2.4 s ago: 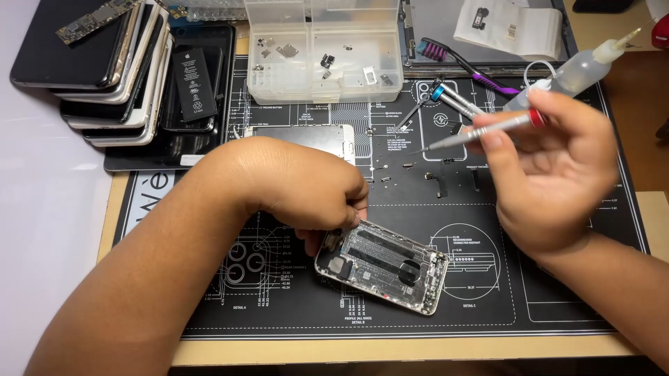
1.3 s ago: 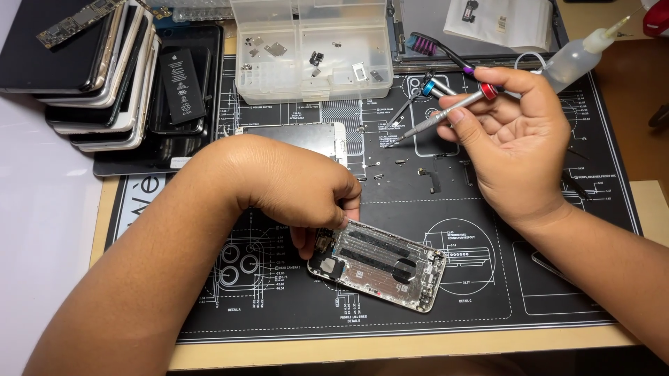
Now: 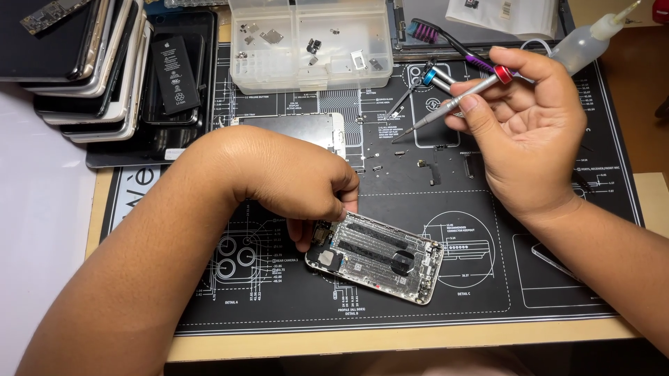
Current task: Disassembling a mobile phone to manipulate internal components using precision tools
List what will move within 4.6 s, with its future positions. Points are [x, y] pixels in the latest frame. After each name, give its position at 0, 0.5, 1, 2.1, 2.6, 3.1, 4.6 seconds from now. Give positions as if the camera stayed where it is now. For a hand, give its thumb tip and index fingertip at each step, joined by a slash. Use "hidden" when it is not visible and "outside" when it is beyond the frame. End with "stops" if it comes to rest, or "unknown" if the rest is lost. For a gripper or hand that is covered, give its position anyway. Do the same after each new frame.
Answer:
opened phone housing: [374, 258] [385, 258] [407, 250] [405, 248] [402, 248] [400, 246] [410, 244]
silver precision screwdriver with red cap: [456, 103] [468, 262] [444, 292] [426, 280] [418, 278] [408, 277] [418, 280]
left hand: [341, 213]/[345, 227] [347, 202]/[363, 227] [379, 184]/[397, 213] [383, 195]/[398, 219] [383, 193]/[397, 217] [379, 190]/[396, 219] [408, 198]/[393, 230]
right hand: [467, 97]/[495, 60] [499, 312]/[523, 349] [514, 364]/[454, 304] [464, 359]/[442, 335] [446, 362]/[433, 304] [425, 356]/[415, 298] [405, 336]/[423, 337]

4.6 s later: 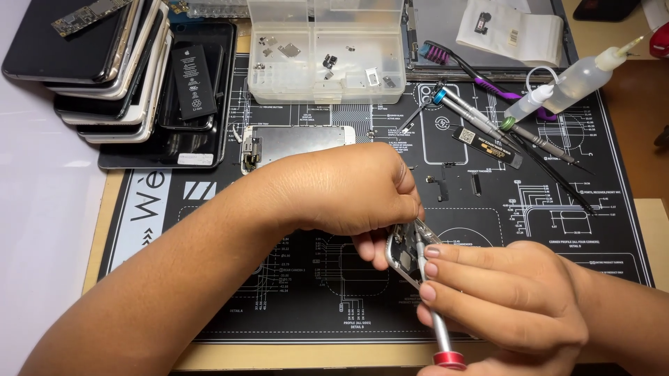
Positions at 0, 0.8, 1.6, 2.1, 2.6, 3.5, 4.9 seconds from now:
opened phone housing: [423, 259] [442, 246] [444, 246] [445, 247] [446, 249] [443, 248] [408, 271]
silver precision screwdriver with red cap: [432, 295] [436, 279] [432, 284] [433, 284] [434, 285] [430, 281] [469, 265]
left hand: [422, 213]/[407, 245] [413, 198]/[425, 231] [426, 199]/[423, 228] [423, 202]/[416, 232] [420, 203]/[413, 230] [422, 201]/[417, 232] [375, 239]/[358, 240]
right hand: [416, 351]/[439, 352] [429, 302]/[423, 348] [423, 313]/[416, 348] [435, 361]/[419, 351] [434, 315]/[418, 354] [431, 315]/[416, 349] [492, 311]/[502, 324]

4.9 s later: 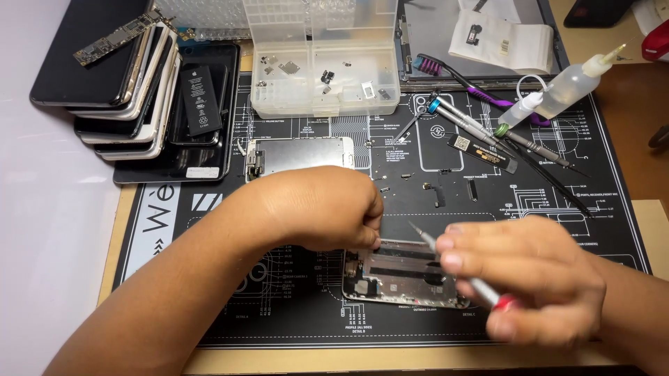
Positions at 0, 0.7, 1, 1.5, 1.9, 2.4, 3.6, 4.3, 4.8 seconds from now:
silver precision screwdriver with red cap: [462, 267] [470, 218] [470, 220] [474, 207] [472, 206] [534, 196] [477, 253] [446, 266] [442, 263]
left hand: [374, 245]/[358, 246] [354, 221]/[353, 232] [337, 165]/[340, 175] [364, 172]/[360, 176] [371, 174]/[367, 177] [428, 203]/[419, 212] [373, 208]/[367, 217] [372, 241]/[385, 252] [379, 243]/[392, 259]
right hand: [485, 311]/[494, 323] [475, 229]/[502, 234] [477, 231]/[505, 233] [480, 215]/[510, 209] [483, 214]/[511, 207] [531, 196]/[585, 162] [448, 228]/[435, 217] [420, 251]/[424, 243] [425, 242]/[450, 250]

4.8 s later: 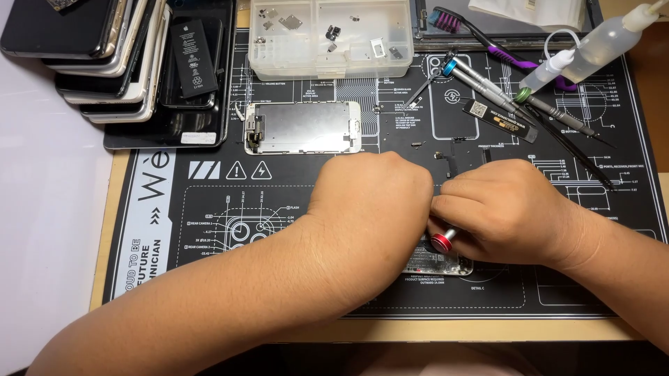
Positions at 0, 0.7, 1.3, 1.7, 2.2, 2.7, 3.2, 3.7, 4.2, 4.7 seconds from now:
opened phone housing: [416, 251] [412, 249] [405, 245] [405, 245] [405, 244] [404, 247] [399, 258] [376, 240] stops
silver precision screwdriver with red cap: [450, 234] [441, 230] [437, 229] [437, 228] [440, 228] [441, 225] [439, 231] [569, 155] [471, 103] [448, 110]
left hand: [383, 212]/[397, 229] [374, 204]/[389, 209] [356, 198]/[372, 206] [365, 198]/[369, 203] [367, 196]/[372, 205] [376, 200]/[385, 207] [373, 224]/[372, 230] [335, 204]/[331, 215] [342, 208]/[337, 216] [342, 211]/[333, 219]
right hand: [432, 212]/[459, 220] [420, 218]/[432, 214] [416, 214]/[425, 217] [411, 214]/[422, 215] [419, 218]/[421, 214] [428, 217]/[424, 213] [438, 225]/[418, 222] [596, 158]/[534, 142] [448, 119]/[512, 52] [439, 120]/[477, 82]

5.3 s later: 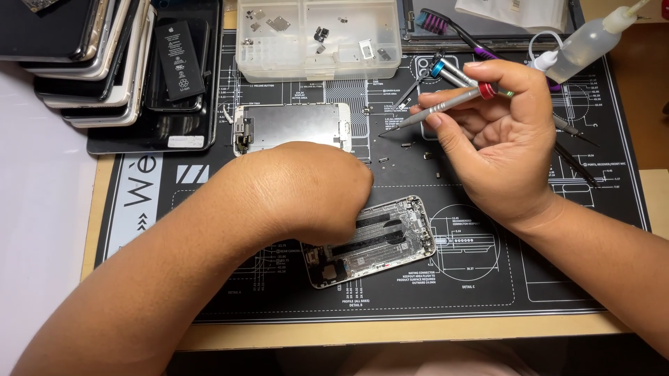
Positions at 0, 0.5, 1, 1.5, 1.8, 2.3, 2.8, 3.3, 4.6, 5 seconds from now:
opened phone housing: [369, 241] [369, 241] [377, 232] [360, 259] [361, 260] [364, 259] [364, 260] [357, 258] stops
silver precision screwdriver with red cap: [440, 109] [441, 104] [486, 175] [437, 304] [456, 263] [439, 262] [430, 268] [397, 298] [372, 305] [373, 303]
left hand: [335, 214]/[324, 221] [336, 214]/[325, 220] [333, 204]/[329, 218] [347, 216]/[339, 237] [332, 213]/[344, 236] [338, 220]/[344, 238] [339, 218]/[336, 243] [330, 221]/[327, 241] [338, 221]/[335, 236] [343, 221]/[331, 237]
right hand: [430, 119]/[469, 75] [434, 117]/[472, 65] [528, 198]/[468, 153] [535, 355]/[444, 305] [493, 274]/[450, 248] [486, 287]/[427, 250] [476, 301]/[422, 255] [419, 364]/[417, 356] [439, 364]/[380, 324] [447, 369]/[376, 316]

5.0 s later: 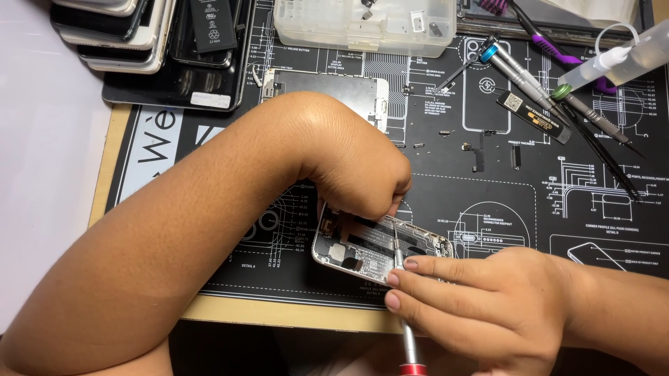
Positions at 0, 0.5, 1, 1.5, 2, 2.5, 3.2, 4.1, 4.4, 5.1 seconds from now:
silver precision screwdriver with red cap: [402, 298] [401, 297] [398, 296] [397, 297] [412, 300] [506, 96] [500, 89] [503, 96] [512, 91] [514, 87]
left hand: [377, 207]/[358, 223] [360, 205]/[362, 225] [371, 205]/[357, 223] [368, 206]/[359, 226] [368, 205]/[365, 229] [380, 217]/[372, 229] [382, 213]/[374, 223] [383, 214]/[378, 222] [380, 213]/[379, 223] [377, 209]/[379, 223]
right hand: outside/[402, 310] [445, 346]/[416, 318] [474, 371]/[402, 315] [471, 366]/[404, 315] outside/[409, 313] [514, 95]/[575, 60] [510, 95]/[562, 57] [521, 99]/[569, 63] [528, 90]/[577, 50] [529, 85]/[576, 44]

